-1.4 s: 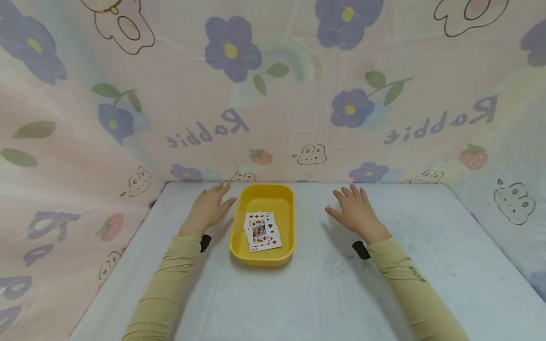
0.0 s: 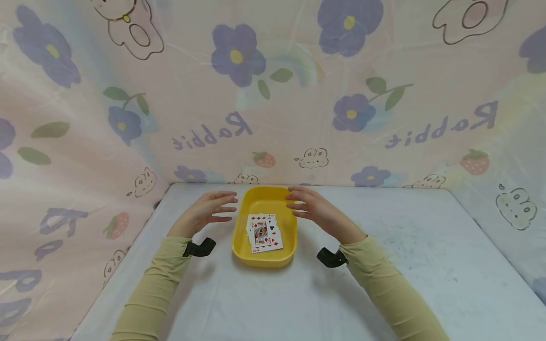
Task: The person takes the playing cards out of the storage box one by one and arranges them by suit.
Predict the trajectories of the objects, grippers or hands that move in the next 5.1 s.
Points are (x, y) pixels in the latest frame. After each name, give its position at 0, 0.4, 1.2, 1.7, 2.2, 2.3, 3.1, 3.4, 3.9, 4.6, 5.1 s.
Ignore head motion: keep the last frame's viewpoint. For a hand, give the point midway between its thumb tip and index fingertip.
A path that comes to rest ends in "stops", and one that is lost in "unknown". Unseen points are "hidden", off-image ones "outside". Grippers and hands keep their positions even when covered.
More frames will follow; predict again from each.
red diamonds number card: (261, 221) (261, 221) (261, 221) (257, 222) (256, 223) (256, 223) (278, 193) (303, 184) (311, 196) (306, 205) (305, 206)
ten of clubs card: (271, 228) (271, 228) (271, 228) (266, 227) (263, 228) (263, 228) (264, 242) stops
left hand: (237, 196) (238, 207) (241, 214) stops
right hand: (292, 193) (284, 197) (275, 207) (269, 211) (267, 216) (266, 217) (293, 195) (313, 195) (321, 207) (316, 212) (317, 210)

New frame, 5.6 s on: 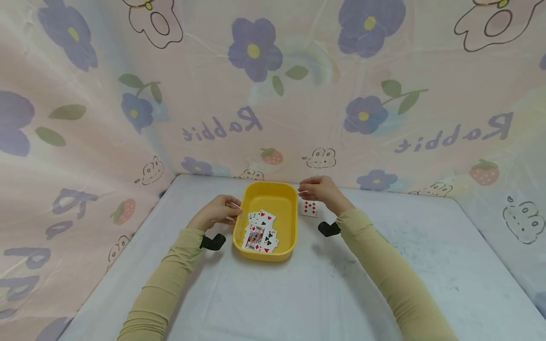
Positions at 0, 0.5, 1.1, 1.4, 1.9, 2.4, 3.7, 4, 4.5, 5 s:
ten of clubs card: (268, 238) (268, 238) (268, 238) (268, 238) (268, 238) (267, 236) (273, 212) (275, 204) (296, 190) (333, 201)
right hand: (303, 186) (275, 191) (267, 202) (264, 207) (261, 219) (265, 228) (284, 206) (288, 204) (310, 197) (345, 209)

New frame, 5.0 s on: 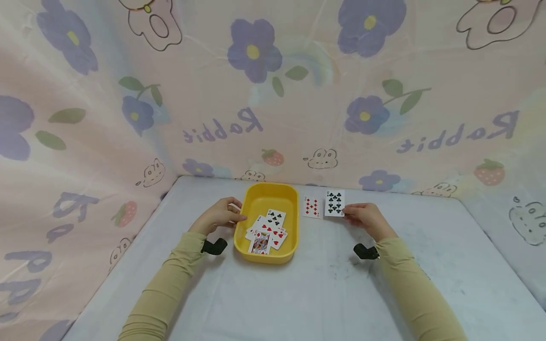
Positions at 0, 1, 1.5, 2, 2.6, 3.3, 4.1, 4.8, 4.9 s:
diamonds face card: (260, 244) (260, 244) (260, 244) (260, 244) (260, 244) (260, 244) (260, 244) (258, 233) (256, 231)
right hand: (346, 210) (346, 214) (348, 215) (325, 194) (276, 197) (271, 202) (263, 226) (268, 226) (269, 222)

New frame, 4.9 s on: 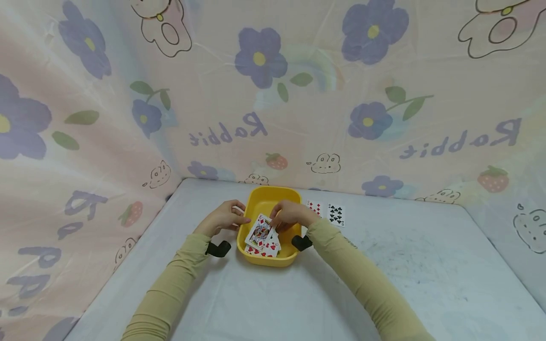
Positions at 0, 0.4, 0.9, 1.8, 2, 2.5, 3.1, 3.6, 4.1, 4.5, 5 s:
diamonds face card: (260, 232) (269, 219) (290, 211) (327, 224) (324, 231) (318, 237) stops
right hand: (273, 225) (281, 212) (303, 207) (336, 236) (334, 244) (328, 247) (325, 249) (325, 249) (323, 233) (283, 209) (264, 216)

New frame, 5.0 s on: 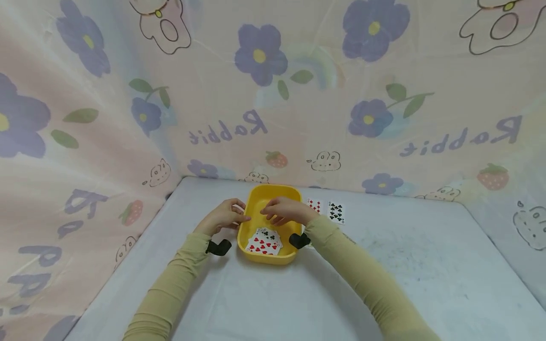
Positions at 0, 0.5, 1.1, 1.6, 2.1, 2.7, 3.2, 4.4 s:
nine of clubs card: (269, 236) (269, 236) (268, 232) (276, 215) (301, 207) (338, 220) (343, 235) (340, 237)
right hand: (264, 214) (262, 224) (270, 225) (289, 206) (318, 211) (349, 236) (355, 248) (354, 250)

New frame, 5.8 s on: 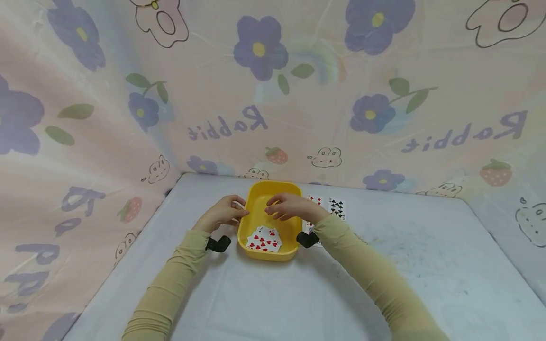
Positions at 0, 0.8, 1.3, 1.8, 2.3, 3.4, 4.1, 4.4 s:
ace of spades card: (260, 233) (260, 233) (262, 225) (273, 215) (295, 197) (355, 197) (362, 210) (362, 211)
right hand: (268, 210) (265, 225) (271, 223) (282, 206) (308, 195) (366, 206) (375, 219) (375, 221)

